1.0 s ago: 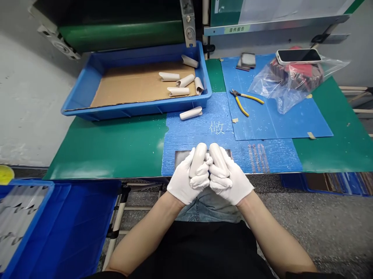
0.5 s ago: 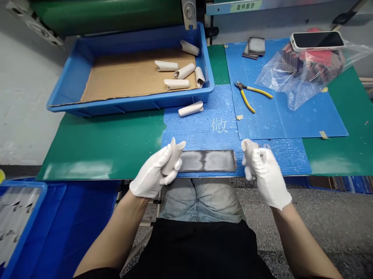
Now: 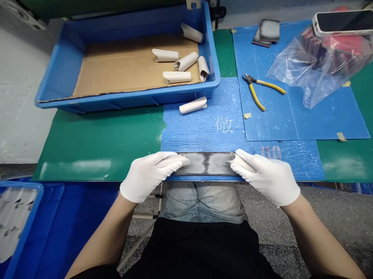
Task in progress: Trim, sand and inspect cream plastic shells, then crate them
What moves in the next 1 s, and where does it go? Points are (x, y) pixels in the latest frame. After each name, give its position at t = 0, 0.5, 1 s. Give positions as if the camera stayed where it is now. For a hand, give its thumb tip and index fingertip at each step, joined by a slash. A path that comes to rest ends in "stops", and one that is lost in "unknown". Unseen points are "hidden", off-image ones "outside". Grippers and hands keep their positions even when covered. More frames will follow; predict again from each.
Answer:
cream plastic shell: (246, 158) (237, 155) (238, 157)
left hand: (183, 162)/(178, 159) (196, 160)/(171, 170) unknown

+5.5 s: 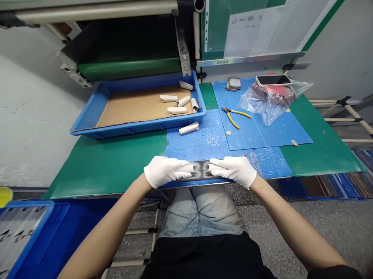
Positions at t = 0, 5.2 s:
left hand: (191, 170)/(190, 163) outside
right hand: (212, 170)/(211, 160) (152, 215)/(159, 216)

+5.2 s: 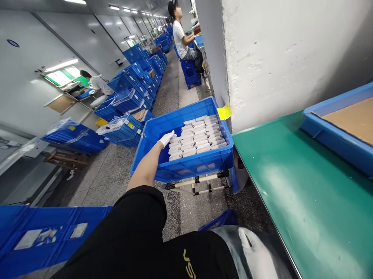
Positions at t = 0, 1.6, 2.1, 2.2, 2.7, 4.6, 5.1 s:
left hand: (175, 135)/(176, 135) (179, 136)/(178, 135) (198, 135)/(198, 132) (236, 187)/(240, 178) (275, 261)/(284, 266) unknown
right hand: (241, 232)/(238, 232) (239, 226)/(236, 226) (239, 244)/(236, 237) (236, 260)/(234, 249) outside unknown

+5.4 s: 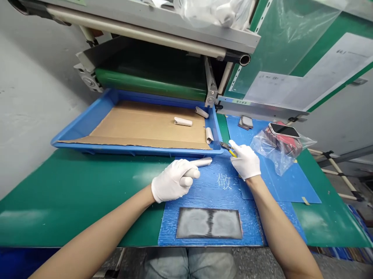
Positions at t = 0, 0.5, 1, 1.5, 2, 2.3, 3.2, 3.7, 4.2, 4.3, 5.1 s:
yellow-handled cutters: (231, 150) (209, 174) (209, 174) (209, 175) (207, 178) (205, 180) (229, 158) (237, 150) stops
cream plastic shell: (192, 173) (188, 166) (189, 168) (190, 169) (187, 165) (188, 166) (188, 166) (188, 170) (196, 176) (196, 176) (205, 172)
cream plastic shell: (186, 181) (185, 176) (186, 179) (188, 180) (185, 176) (185, 176) (186, 176) (185, 180) (191, 183) (191, 184) (201, 181)
left hand: (195, 178)/(198, 178) (188, 171)/(191, 165) (188, 173)/(191, 169) (194, 174)/(195, 170) (188, 170)/(189, 168) (191, 170)/(190, 168) (192, 169)/(190, 167) (193, 175)/(193, 165) (198, 189)/(195, 174) (198, 191)/(196, 173) (207, 186)/(206, 172)
right hand: (239, 152)/(236, 139) (219, 173)/(209, 157) (216, 174)/(208, 159) (215, 175)/(207, 161) (215, 177)/(205, 163) (213, 179)/(204, 164) unknown

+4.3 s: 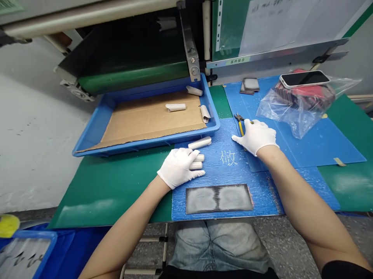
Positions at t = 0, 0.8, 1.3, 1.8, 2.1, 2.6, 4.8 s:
cream plastic shell: (198, 158) (205, 153) (201, 155) (201, 155) (201, 155) (201, 155) (227, 152)
cream plastic shell: (195, 166) (202, 161) (202, 179) (202, 179) (202, 179) (202, 179) (222, 173)
cream plastic shell: (175, 107) (175, 107) hidden hidden hidden (190, 91) (172, 137)
cream plastic shell: (205, 114) (205, 114) (205, 114) (205, 114) (204, 115) (202, 102) (173, 158)
left hand: (202, 172)/(198, 155) (209, 165)/(206, 152) unknown
right hand: (232, 137)/(246, 126) (237, 137)/(249, 127) (238, 135)/(251, 125) (237, 133)/(250, 126) (233, 135)/(243, 130) (238, 120)/(246, 99) (208, 171)/(220, 134)

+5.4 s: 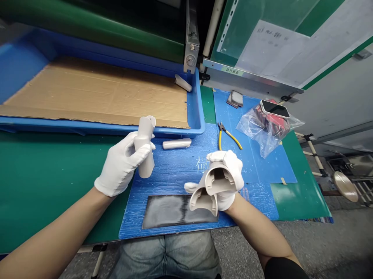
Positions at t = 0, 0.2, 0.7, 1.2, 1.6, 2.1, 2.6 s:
cream plastic shell: (220, 178) (225, 178) (232, 169) (235, 163) (228, 160) (228, 159) hidden
cream plastic shell: (204, 198) (208, 198) (217, 190) (224, 183) (215, 179) (212, 179) hidden
right hand: (190, 181)/(218, 158) (193, 180)/(230, 156) (191, 179)/(232, 146) (196, 176)/(232, 141) (194, 170)/(218, 148) (192, 167)/(217, 145) unknown

